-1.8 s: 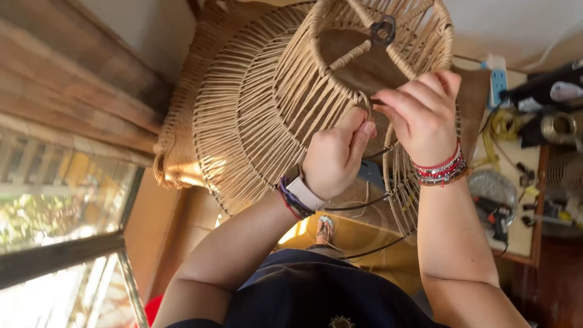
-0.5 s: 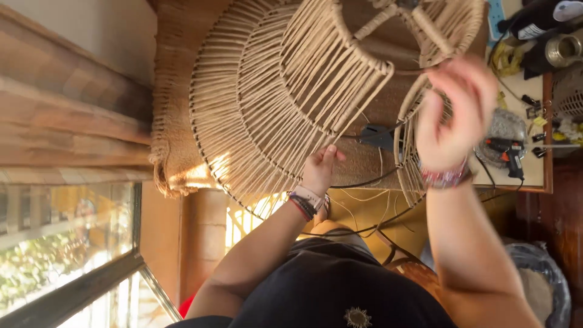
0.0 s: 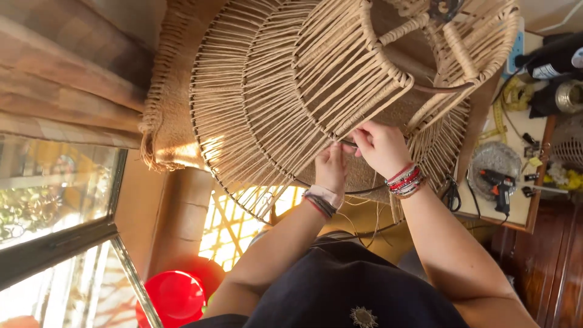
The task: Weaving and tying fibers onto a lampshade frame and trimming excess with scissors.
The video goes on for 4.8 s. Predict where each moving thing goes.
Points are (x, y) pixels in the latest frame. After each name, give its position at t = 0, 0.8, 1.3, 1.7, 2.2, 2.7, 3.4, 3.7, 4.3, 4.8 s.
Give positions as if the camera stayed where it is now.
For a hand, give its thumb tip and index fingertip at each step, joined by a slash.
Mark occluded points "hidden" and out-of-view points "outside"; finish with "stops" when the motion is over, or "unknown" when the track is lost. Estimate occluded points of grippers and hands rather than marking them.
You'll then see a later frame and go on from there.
long tan fiber strand: (349, 139) (331, 225) (316, 232) (321, 246) (340, 218) (318, 229) (314, 220) (306, 240) (325, 201) (328, 216)
left hand: (334, 140)/(352, 152) (302, 175)/(323, 164) (312, 194)/(305, 225) (311, 207)/(318, 209) (310, 214)/(310, 209) (307, 215)/(301, 210) (313, 216)/(295, 220) (302, 211)/(312, 221) (299, 190)/(300, 185) (299, 183)/(303, 184)
right hand: (352, 132)/(353, 137) (365, 218)/(352, 213) (322, 248)/(326, 261) (354, 232)/(336, 232) (355, 236)/(341, 249) (345, 237)/(331, 233) (319, 238)/(310, 214) (322, 260)/(312, 269) (327, 254)/(328, 245) (358, 185)/(331, 185)

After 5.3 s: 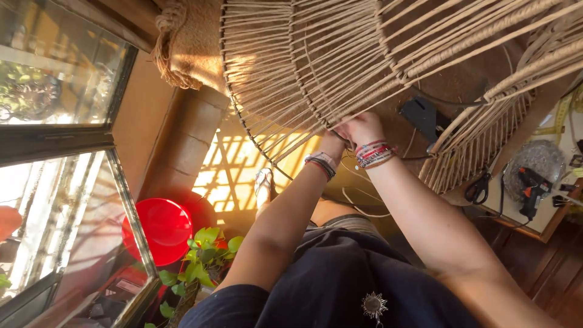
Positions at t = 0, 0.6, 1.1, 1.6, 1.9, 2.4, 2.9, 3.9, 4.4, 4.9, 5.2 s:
long tan fiber strand: (351, 182) (363, 207) (333, 177) (320, 187) (351, 217) (394, 145) (416, 122) (367, 221) (290, 177) (279, 181) (283, 174)
left hand: (344, 135)/(341, 132) (298, 153)/(304, 161) (299, 192)/(281, 192) (305, 197)/(288, 204) (290, 191)/(287, 188) (294, 190)/(280, 192) (288, 187)/(276, 189) (284, 186)/(268, 185) (283, 171)/(280, 167) (282, 171)/(286, 169) (294, 152)/(297, 152)
right hand: (340, 119)/(338, 124) (475, 212)/(456, 207) (339, 167)/(330, 154) (305, 208)/(302, 200) (396, 183)/(377, 188) (456, 150)/(435, 148) (450, 149)/(433, 146) (456, 195)/(426, 181) (310, 207)/(301, 189) (310, 179)/(304, 171) (283, 160)/(281, 163)

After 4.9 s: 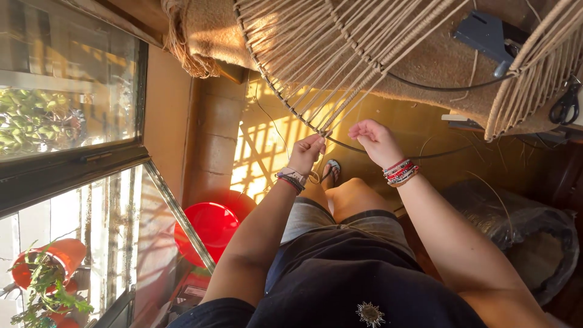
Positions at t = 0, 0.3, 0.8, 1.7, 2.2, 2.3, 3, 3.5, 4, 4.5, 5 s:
long tan fiber strand: (322, 150) (326, 141) (336, 178) (312, 193) (327, 183) (343, 200) (316, 196) (338, 165) (318, 173) (320, 138) (339, 125)
left hand: (323, 139)/(326, 136) (332, 115)/(335, 114) (312, 153)/(325, 148) (328, 180)/(315, 190) (323, 186)/(304, 185) (309, 186)/(295, 177) (327, 174)/(309, 191) (315, 170)/(311, 181) (321, 174)/(310, 179) (319, 139)/(318, 153) (331, 153)/(323, 159)
right hand: (360, 137)/(351, 130) (324, 125)/(322, 129) (337, 209)/(330, 217) (326, 202)/(319, 198) (333, 179)/(327, 165) (376, 155)/(359, 144) (326, 198)/(319, 184) (337, 178)/(330, 179) (331, 169)/(328, 156) (356, 157)/(347, 146) (363, 77)/(368, 87)

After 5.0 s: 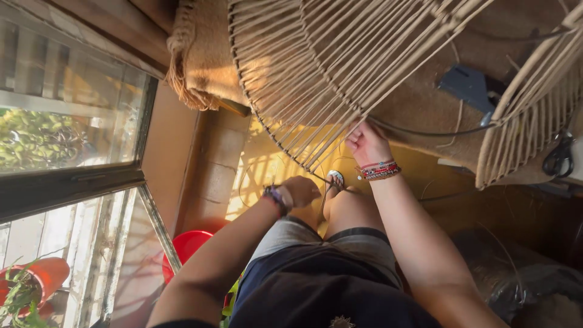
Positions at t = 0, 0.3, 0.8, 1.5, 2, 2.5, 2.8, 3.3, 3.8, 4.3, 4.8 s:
long tan fiber strand: (332, 164) (369, 128) (376, 120) (337, 216) (344, 209) (343, 207) (333, 170) (330, 174) (342, 170) (376, 129) (426, 83)
left hand: (324, 192)/(316, 198) (380, 124)/(375, 117) (385, 108)/(376, 109) (339, 187)/(340, 186) (345, 192)/(348, 195) (340, 191)/(354, 198) (323, 199)/(318, 174) (325, 202)/(326, 184) (324, 198)/(335, 163) (372, 153)/(364, 145) (460, 82)/(469, 59)
right hand: (356, 120)/(361, 130) (401, 79)/(387, 94) (403, 94)/(393, 95) (350, 235)/(346, 240) (363, 225)/(354, 225) (358, 236)/(348, 238) (420, 175)/(393, 162) (391, 187)/(383, 186) (376, 188)/(359, 172) (394, 109)/(387, 107) (406, 56)/(393, 59)

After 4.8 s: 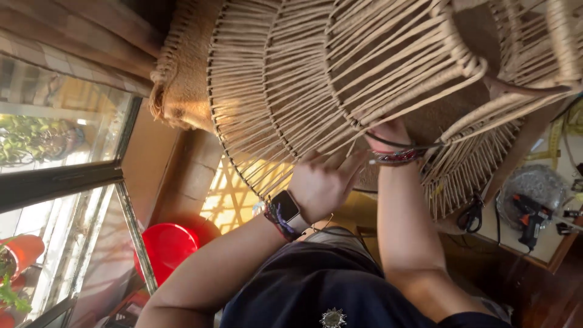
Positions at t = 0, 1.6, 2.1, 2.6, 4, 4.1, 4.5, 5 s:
long tan fiber strand: (351, 150) (302, 242) (310, 242) (313, 202) (318, 183) (315, 183) (317, 172) (318, 174)
left hand: (357, 166)/(367, 150) (308, 215)/(313, 215) (306, 224)/(307, 219) (302, 229)/(297, 211) (311, 196)/(308, 195) (312, 192)/(311, 194) (309, 179)/(316, 188) (309, 177)/(317, 187)
right hand: (349, 118)/(339, 118) (309, 248)/(311, 261) (310, 262)/(307, 273) (343, 236)/(329, 222) (325, 189)/(326, 180) (323, 180)/(325, 177) (326, 167)/(330, 166) (324, 169)/(324, 167)

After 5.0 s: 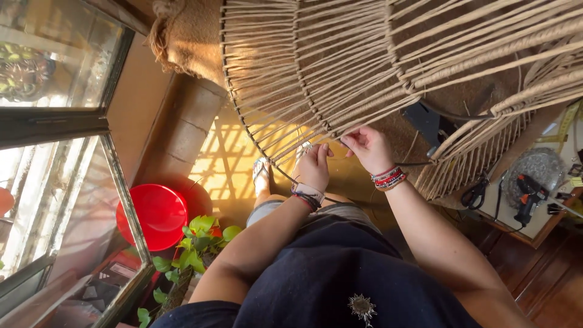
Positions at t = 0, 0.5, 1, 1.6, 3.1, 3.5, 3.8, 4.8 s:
long tan fiber strand: (335, 141) (337, 140) (347, 189) (345, 232) (296, 202) (323, 179) (292, 185) (293, 167)
left hand: (324, 143)/(330, 155) (332, 137)/(340, 145) (333, 160)/(343, 158) (301, 175)/(301, 190) (293, 195)/(291, 201) (277, 179)/(280, 178) (280, 172)/(281, 171) (282, 165)/(285, 166)
right hand: (343, 136)/(343, 134) (345, 133)/(344, 134) (384, 136)/(378, 135) (306, 246)/(301, 248) (316, 219)/(307, 227) (365, 208)/(347, 203) (292, 224)/(295, 209) (308, 165)/(309, 162)

